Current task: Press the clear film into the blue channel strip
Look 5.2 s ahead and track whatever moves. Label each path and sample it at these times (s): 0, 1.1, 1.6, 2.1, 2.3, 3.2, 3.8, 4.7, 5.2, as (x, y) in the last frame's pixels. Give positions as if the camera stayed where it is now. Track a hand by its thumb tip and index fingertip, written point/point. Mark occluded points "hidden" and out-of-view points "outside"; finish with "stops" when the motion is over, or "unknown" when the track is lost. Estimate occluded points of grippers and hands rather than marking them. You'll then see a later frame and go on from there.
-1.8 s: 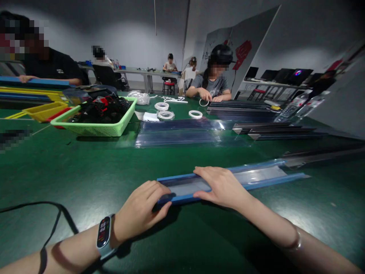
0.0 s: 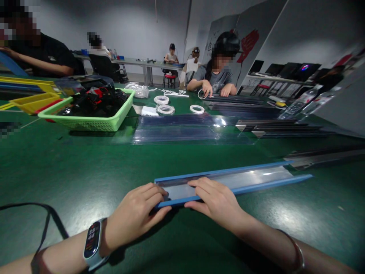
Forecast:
blue channel strip lined with clear film: (232, 184) (231, 184) (231, 183) (231, 183) (231, 183) (231, 183) (231, 183) (231, 183) (247, 182)
left hand: (168, 208)/(170, 201) (167, 210)/(168, 204) (167, 209)/(168, 205) (167, 209)/(169, 203) (167, 210)/(168, 203) (167, 209)/(166, 203) (166, 208)/(165, 205) (167, 208)/(167, 204) (180, 208)/(176, 204)
right hand: (188, 206)/(193, 196) (187, 206)/(190, 191) (187, 206)/(189, 192) (186, 205)/(196, 198) (187, 206)/(197, 198) (188, 206)/(198, 199) (187, 208)/(199, 200) (187, 207)/(197, 199) (199, 203)/(207, 195)

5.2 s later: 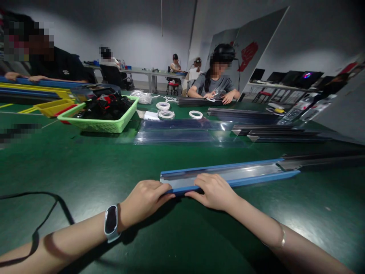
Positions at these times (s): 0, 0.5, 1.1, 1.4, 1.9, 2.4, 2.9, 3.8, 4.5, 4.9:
blue channel strip lined with clear film: (229, 176) (249, 180) (246, 175) (243, 174) (242, 174) (242, 173) (241, 174) (241, 173) (241, 176) (238, 176)
left hand: (171, 195)/(169, 194) (190, 198)/(186, 193) (179, 197)/(185, 185) (179, 195)/(185, 182) (179, 196)/(185, 185) (179, 195)/(186, 187) (179, 198)/(189, 188) (180, 196)/(189, 189) (179, 196)/(182, 191) (181, 198)/(184, 184)
right hand: (189, 194)/(197, 188) (205, 194)/(212, 190) (195, 196)/(191, 182) (195, 194)/(191, 181) (195, 194)/(191, 181) (196, 194)/(192, 183) (194, 196)/(200, 189) (192, 198)/(199, 189) stops

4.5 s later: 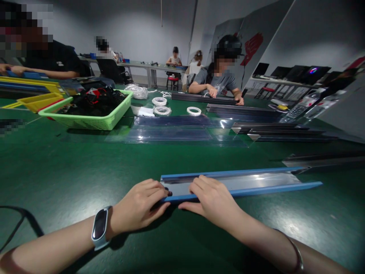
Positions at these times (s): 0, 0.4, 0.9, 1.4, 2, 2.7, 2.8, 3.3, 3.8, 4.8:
blue channel strip lined with clear film: (238, 183) (235, 183) (235, 183) (234, 183) (230, 182) stops
left hand: (166, 205)/(171, 198) (169, 207)/(174, 191) (168, 202)/(173, 188) (168, 203)/(173, 189) (166, 201)/(170, 195) stops
right hand: (182, 207)/(192, 195) (182, 203)/(190, 192) (182, 203)/(186, 188) (182, 203)/(186, 189) (182, 204)/(190, 194) stops

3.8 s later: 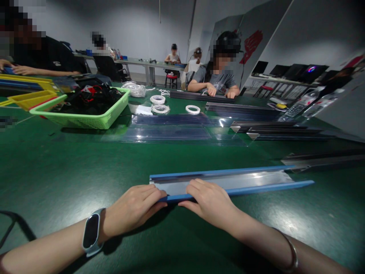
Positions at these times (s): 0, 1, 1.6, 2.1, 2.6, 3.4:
left hand: (163, 204)/(166, 199) (163, 205)/(166, 199) (163, 205)/(166, 199) (164, 204)/(165, 194) (163, 207)/(162, 198) (163, 202)/(158, 197)
right hand: (182, 204)/(189, 196) (182, 204)/(189, 197) (182, 205)/(189, 196) (182, 204)/(189, 195) (174, 215)/(173, 196) (169, 206)/(163, 193)

